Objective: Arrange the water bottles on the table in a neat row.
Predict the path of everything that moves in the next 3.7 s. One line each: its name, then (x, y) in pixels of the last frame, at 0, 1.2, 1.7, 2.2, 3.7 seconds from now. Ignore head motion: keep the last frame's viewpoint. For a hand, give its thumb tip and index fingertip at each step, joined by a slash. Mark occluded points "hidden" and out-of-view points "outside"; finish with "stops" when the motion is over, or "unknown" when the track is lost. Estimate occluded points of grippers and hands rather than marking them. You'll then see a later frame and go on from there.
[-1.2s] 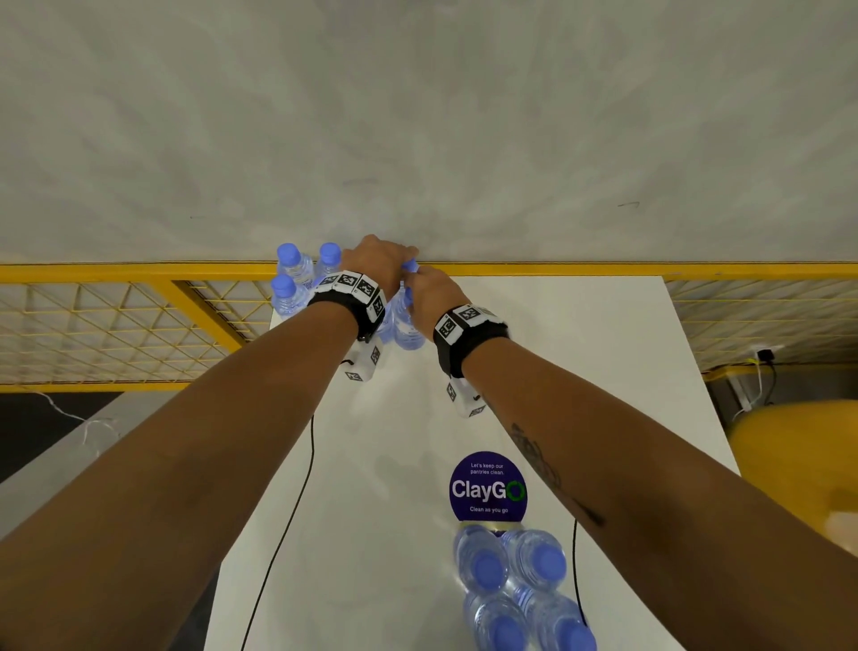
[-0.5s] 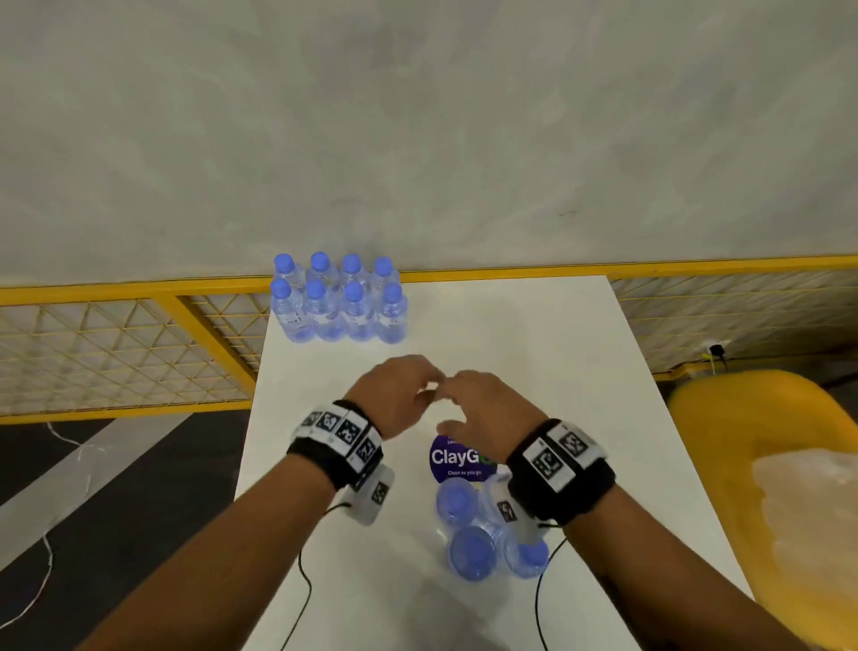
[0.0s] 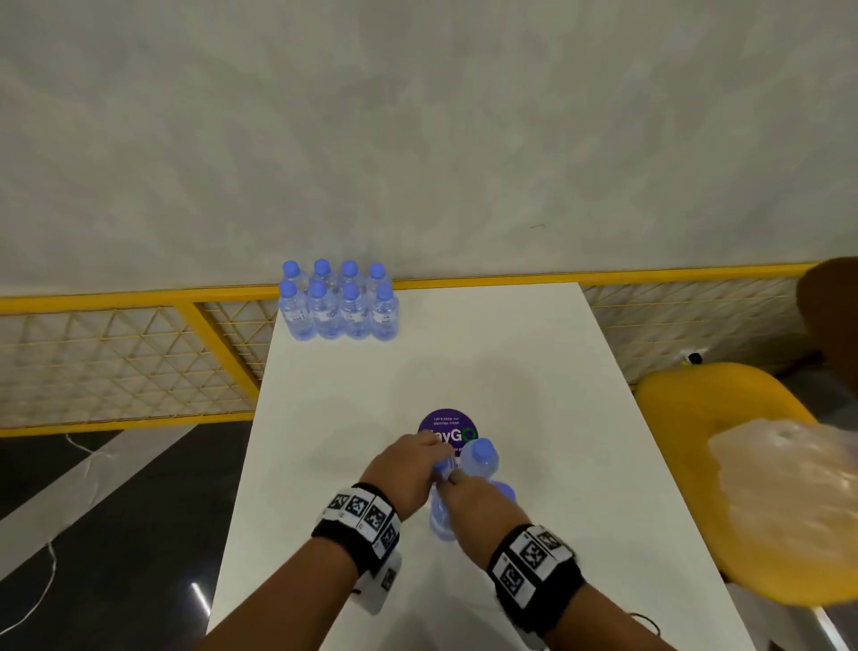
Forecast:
clear water bottle with blue cap: (444, 472) (417, 297) (407, 283) (406, 284) (413, 280)
clear water bottle with blue cap: (442, 517) (420, 344) (413, 317) (410, 317) (422, 315)
clear water bottle with blue cap: (503, 494) (503, 494) (503, 494) (503, 494) (490, 510)
left hand: (427, 478)/(449, 468) (412, 280)/(415, 272) (401, 281)/(406, 278) (397, 282)/(404, 279) (469, 459)/(481, 444)
right hand: (456, 544)/(454, 531) (422, 332)/(426, 323) (412, 295)/(414, 284) (408, 295)/(408, 286) (498, 505)/(494, 494)

